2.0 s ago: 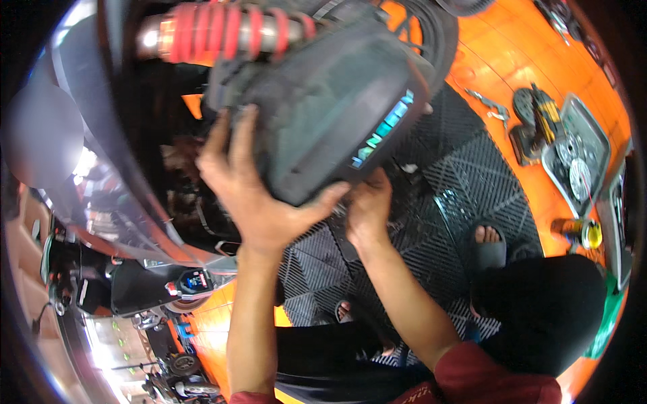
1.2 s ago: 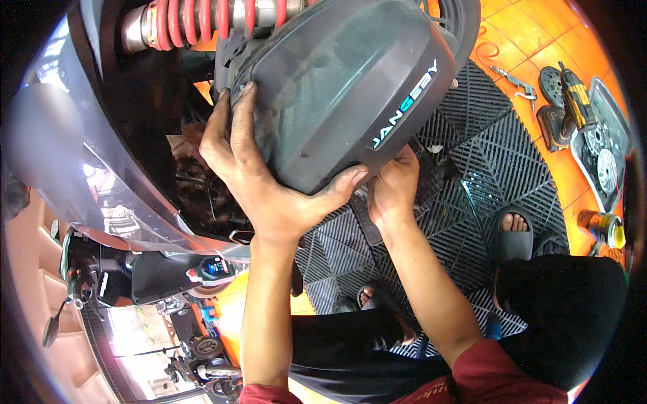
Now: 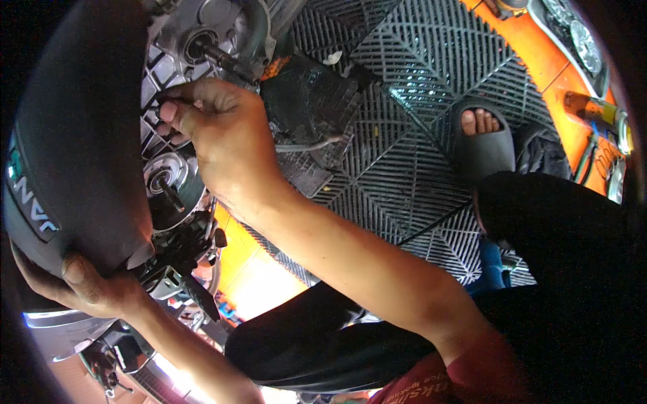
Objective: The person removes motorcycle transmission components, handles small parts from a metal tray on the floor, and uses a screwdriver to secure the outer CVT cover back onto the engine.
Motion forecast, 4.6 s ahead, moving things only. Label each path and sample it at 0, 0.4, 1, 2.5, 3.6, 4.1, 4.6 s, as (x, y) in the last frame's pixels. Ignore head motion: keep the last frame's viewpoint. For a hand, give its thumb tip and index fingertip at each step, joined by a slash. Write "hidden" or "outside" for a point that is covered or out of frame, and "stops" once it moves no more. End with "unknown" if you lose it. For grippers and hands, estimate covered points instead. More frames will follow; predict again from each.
small dark bolt: (155, 106) (141, 117) hidden hidden hidden hidden hidden
right hand: (163, 111)/(159, 107) (159, 122)/(155, 120) (184, 140)/(173, 118) (204, 77)/(214, 57) (208, 76)/(207, 72) (207, 75)/(190, 81) (217, 65)/(207, 67)

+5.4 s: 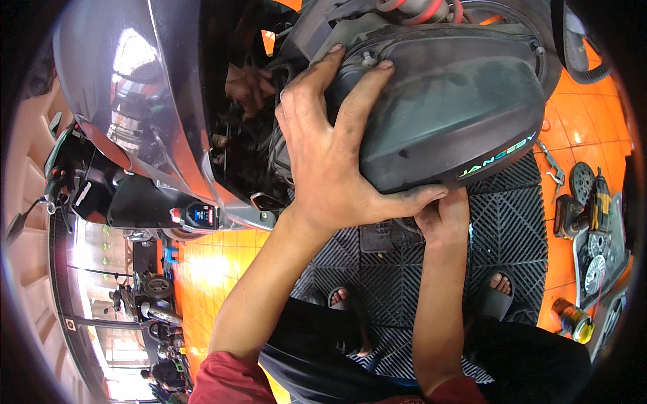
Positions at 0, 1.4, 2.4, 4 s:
left hand: (424, 190)/(380, 65) (424, 188)/(380, 66) (430, 189)/(374, 59) (354, 57)/(348, 46)
right hand: (447, 158)/(435, 149) (449, 156)/(433, 144) (447, 160)/(435, 154) outside

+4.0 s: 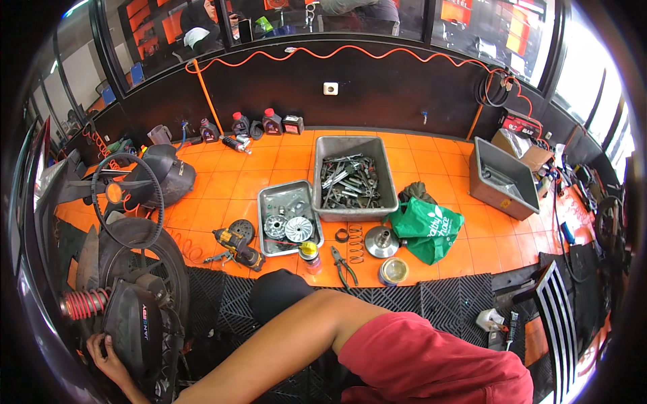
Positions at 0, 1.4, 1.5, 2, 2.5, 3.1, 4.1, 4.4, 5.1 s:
left hand: (105, 340)/(101, 337) outside outside outside unknown

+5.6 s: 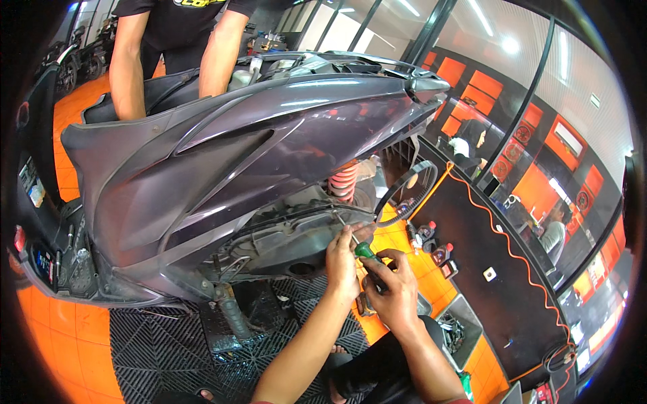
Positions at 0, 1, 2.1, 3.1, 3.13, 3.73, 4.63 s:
right hand: (371, 281)/(366, 261) (366, 287)/(385, 269) (376, 280)/(392, 271) (374, 282)/(390, 259) (375, 281)/(391, 261) (385, 271)/(386, 271) (395, 261)/(376, 269)

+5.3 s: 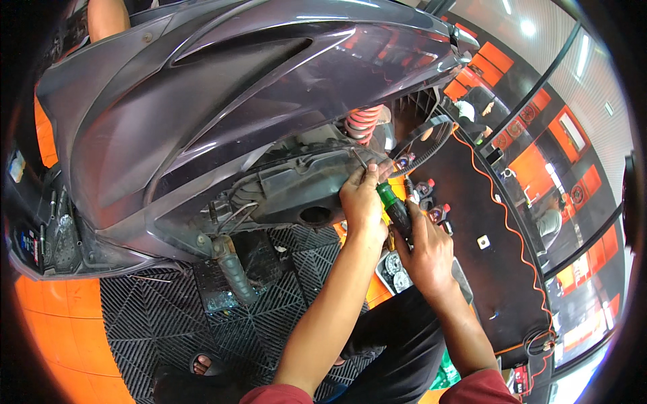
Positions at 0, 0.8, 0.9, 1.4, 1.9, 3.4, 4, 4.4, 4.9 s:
green and black handled screwdriver: (387, 196) (390, 196) (388, 196) (385, 194) (367, 267) (342, 242) (338, 246) (324, 244) (324, 242)
left hand: (374, 163)/(379, 159) (379, 162)/(387, 160) (375, 161)/(384, 159) (377, 164)/(381, 159) (326, 246)/(346, 240) (311, 205)/(315, 199) (297, 199)/(295, 192) (294, 196)/(298, 191) (307, 198)/(298, 189)
right hand: (397, 230)/(414, 205) (405, 218)/(400, 221) (393, 222)/(400, 191) (385, 211)/(394, 182) (368, 280)/(372, 259) (339, 258)/(348, 237) (339, 264)/(349, 243) (321, 260)/(333, 238) (323, 259)/(334, 238)

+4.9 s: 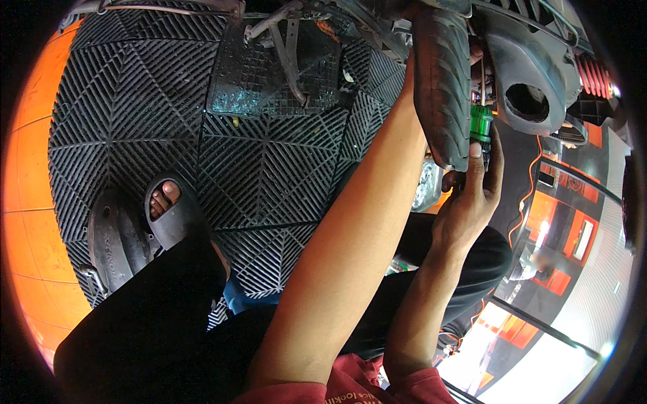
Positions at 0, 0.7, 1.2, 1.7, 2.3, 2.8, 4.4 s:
green and black handled screwdriver: (481, 124) (478, 128) (480, 126) (471, 123) (473, 128) (469, 124) (462, 118)
left hand: (478, 59)/(461, 38) (479, 60)/(469, 44) (480, 60)/(484, 55) (477, 64)/(477, 57) (477, 64)/(481, 58) (474, 68)/(481, 60) (466, 51)/(466, 47)
right hand: (475, 145)/(487, 129) (472, 144)/(485, 130) (476, 141)/(481, 130) (471, 170)/(463, 157) (482, 172)/(456, 155) (466, 168)/(457, 157) (469, 164)/(449, 150)

